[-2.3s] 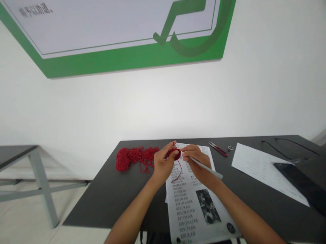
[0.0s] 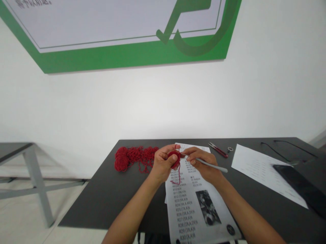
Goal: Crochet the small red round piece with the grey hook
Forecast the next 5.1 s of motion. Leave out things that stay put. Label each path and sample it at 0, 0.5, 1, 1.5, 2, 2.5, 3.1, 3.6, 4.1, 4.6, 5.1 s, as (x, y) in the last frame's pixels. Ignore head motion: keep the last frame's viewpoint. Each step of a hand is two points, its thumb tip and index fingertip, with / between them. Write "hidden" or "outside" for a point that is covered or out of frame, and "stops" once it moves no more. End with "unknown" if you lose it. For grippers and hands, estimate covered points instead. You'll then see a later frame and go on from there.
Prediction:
small red round crochet piece: (174, 159) (173, 157) (179, 156) (182, 157) (180, 158) (183, 160) (184, 162) (183, 162) (182, 158) (178, 155) (173, 152)
grey crochet hook: (205, 163) (204, 162) (200, 157) (201, 165) (203, 167) (207, 163) (213, 152) (215, 155) (199, 177) (207, 168) (199, 172)
left hand: (177, 157)/(179, 148) (171, 153)/(176, 148) (184, 155)/(181, 148) (183, 156)/(185, 147) (181, 154)/(181, 146) (183, 156)/(179, 145) (186, 157)/(183, 148) (184, 157)/(182, 148) (184, 156)/(184, 148) (180, 153)/(179, 144) (174, 148)/(172, 138)
right hand: (190, 161)/(187, 162) (190, 160)/(187, 160) (192, 151)/(188, 153) (185, 156)/(183, 156) (185, 157)/(184, 158) (190, 156)/(187, 154) (199, 152)/(195, 155) (197, 154)/(193, 156) (187, 163)/(182, 160) (186, 159)/(185, 159) (182, 159)/(180, 159)

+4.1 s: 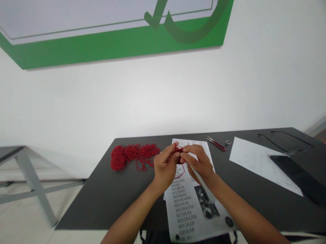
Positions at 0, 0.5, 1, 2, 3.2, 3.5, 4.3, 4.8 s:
small red round crochet piece: (179, 155) (174, 153) (169, 149) (177, 154) (169, 157) (169, 157) (168, 156) (179, 156)
grey crochet hook: (196, 174) (204, 165) (197, 169) (196, 174) (201, 162) (200, 163) (199, 158) (202, 155)
left hand: (180, 153)/(180, 145) (176, 150)/(175, 141) (170, 145)/(168, 135) (177, 148)/(176, 140) (167, 149)/(170, 139) (165, 148)/(170, 139) (166, 149)/(172, 142) (180, 153)/(176, 140)
right hand: (184, 160)/(178, 158) (182, 156)/(181, 156) (179, 157)/(177, 156) (180, 154)/(179, 150) (185, 158)/(182, 160) (185, 158)/(182, 160) (189, 154)/(184, 159) (187, 149)/(185, 148)

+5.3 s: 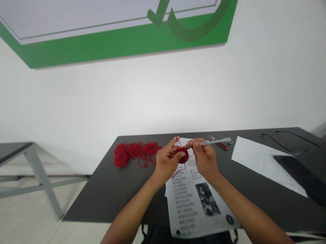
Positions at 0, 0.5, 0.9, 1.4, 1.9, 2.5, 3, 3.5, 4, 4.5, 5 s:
small red round crochet piece: (182, 155) (182, 155) (180, 154) (180, 154) (177, 153) (174, 149) (173, 148) (180, 152) (179, 153) (175, 156) (171, 154)
grey crochet hook: (206, 144) (210, 147) (210, 157) (194, 172) (205, 159) (194, 169) (196, 167) (203, 152) (201, 169) (203, 158) (203, 165)
left hand: (185, 152)/(180, 137) (183, 150)/(178, 137) (178, 147)/(176, 137) (177, 146)/(175, 139) (169, 142)/(175, 137) (175, 145)/(173, 135) (173, 143)/(173, 136) (180, 148)/(179, 140) (179, 147)/(180, 140) (174, 149)/(176, 140) (169, 146)/(174, 138)
right hand: (195, 141)/(190, 145) (193, 145)/(189, 148) (188, 151)/(185, 151) (183, 157)/(178, 152) (187, 154)/(182, 152) (179, 155)/(178, 156) (182, 154)/(178, 151) (189, 148)/(185, 150) (184, 155)/(178, 152) (189, 155)/(185, 156) (187, 158)/(184, 159)

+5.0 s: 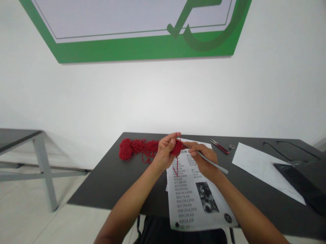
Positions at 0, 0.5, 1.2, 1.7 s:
small red round crochet piece: (177, 148) (179, 149) (188, 150) (189, 151)
grey crochet hook: (206, 159) (200, 149) (207, 150) (207, 149)
left hand: (176, 139)/(180, 134) (178, 142)/(182, 137) (188, 147)/(186, 138) (187, 147)/(184, 137)
right hand: (191, 152)/(188, 153) (197, 143)/(194, 148) (191, 144)/(191, 143) (192, 145)/(191, 144)

